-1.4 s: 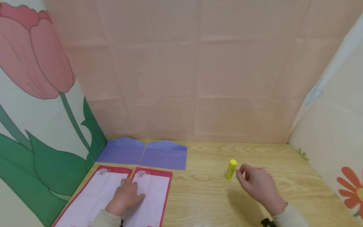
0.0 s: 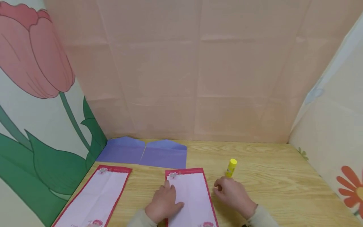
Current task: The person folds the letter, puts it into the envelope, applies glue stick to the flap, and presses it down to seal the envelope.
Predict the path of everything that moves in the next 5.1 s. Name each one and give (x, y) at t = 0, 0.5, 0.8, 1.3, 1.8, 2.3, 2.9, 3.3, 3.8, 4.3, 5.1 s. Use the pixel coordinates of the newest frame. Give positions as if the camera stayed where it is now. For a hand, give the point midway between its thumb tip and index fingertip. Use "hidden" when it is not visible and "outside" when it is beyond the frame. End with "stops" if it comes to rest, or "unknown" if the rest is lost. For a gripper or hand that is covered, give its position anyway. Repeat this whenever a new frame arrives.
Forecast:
red-bordered white letter paper: (190, 197) (190, 197) (190, 197) (191, 196) (190, 196) (194, 187) (196, 181) (196, 185) (197, 198) stops
left hand: (183, 196) (175, 193) (177, 190) (179, 196) (179, 189) (180, 184) (181, 180) (181, 180) (181, 181) (183, 181) (191, 184)
right hand: (221, 190) (218, 193) (216, 195) (214, 193) (215, 191) (222, 181) (222, 177) (223, 179) (223, 180) (222, 181) (218, 179)

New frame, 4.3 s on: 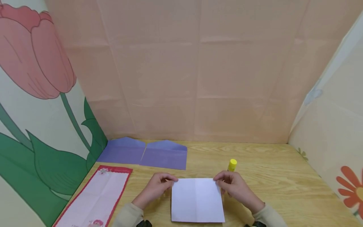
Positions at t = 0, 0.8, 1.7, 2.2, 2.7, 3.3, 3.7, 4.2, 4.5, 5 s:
red-bordered white letter paper: (197, 199) (195, 198) (194, 196) (194, 201) (194, 204) (194, 203) (196, 199) (193, 195) (194, 190) (195, 186)
left hand: (183, 181) (191, 184) (195, 184) (199, 187) (201, 188) (201, 185) (198, 188) (194, 184) (190, 186) (186, 185)
right hand: (222, 181) (218, 179) (212, 179) (203, 181) (200, 183) (203, 183) (207, 180) (207, 181) (209, 177) (212, 175)

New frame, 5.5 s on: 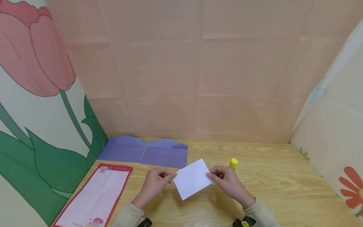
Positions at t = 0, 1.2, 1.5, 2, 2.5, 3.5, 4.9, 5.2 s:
red-bordered white letter paper: (193, 179) (200, 175) (199, 171) (202, 172) (201, 175) (202, 172) stops
purple envelope: (165, 154) (165, 154) (165, 154) (165, 154) (165, 154) (178, 171) (187, 183) (187, 183)
left hand: (183, 177) (192, 189) (191, 184) (176, 170) (171, 167) (186, 191) (180, 186) (180, 186)
right hand: (214, 175) (213, 172) (214, 172) (217, 171) (217, 173) (218, 172) stops

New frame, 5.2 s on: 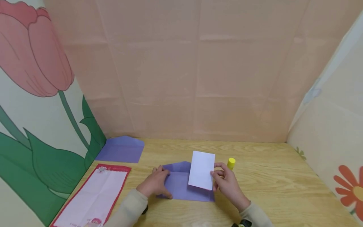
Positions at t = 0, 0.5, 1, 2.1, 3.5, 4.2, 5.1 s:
red-bordered white letter paper: (202, 170) (206, 163) (201, 159) (190, 166) (193, 164) (199, 154) (200, 167)
purple envelope: (185, 183) (187, 182) (190, 183) (191, 185) (192, 181) (189, 168) (192, 176)
left hand: (178, 186) (178, 186) (179, 185) (179, 185) (170, 168) (181, 173) (181, 175)
right hand: (218, 170) (222, 165) (217, 159) (207, 165) (209, 173) (213, 164) (207, 168)

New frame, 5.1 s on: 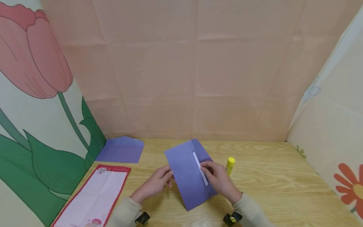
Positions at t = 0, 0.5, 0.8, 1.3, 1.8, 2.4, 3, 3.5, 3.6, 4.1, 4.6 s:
purple envelope: (192, 175) (193, 176) (194, 178) (195, 181) (194, 184) (185, 181) (188, 179) (192, 173) stops
left hand: (180, 175) (180, 176) (180, 177) (183, 181) (175, 174) (165, 179) (169, 191) (176, 191) (177, 190) (179, 189) (181, 189)
right hand: (207, 168) (205, 169) (205, 170) (205, 172) (203, 174) (206, 186) (213, 191) (219, 185) stops

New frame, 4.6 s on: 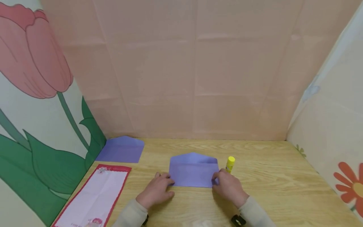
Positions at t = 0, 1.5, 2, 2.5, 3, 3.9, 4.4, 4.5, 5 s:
yellow glue stick: (229, 167) (229, 167) (222, 167) (203, 176) (193, 184) (191, 186) (196, 180) (197, 178) (200, 172)
yellow glue stick cap: (231, 160) (231, 160) (221, 159) (198, 168) (186, 177) (183, 179) (175, 175) (171, 176) (159, 176)
left hand: (181, 188) (171, 180) (176, 180) (190, 178) (194, 177) (193, 180) (183, 174) (180, 176) (166, 176)
right hand: (221, 184) (235, 170) (227, 173) (211, 183) (200, 193) (200, 193) (203, 185) (204, 182) (205, 172)

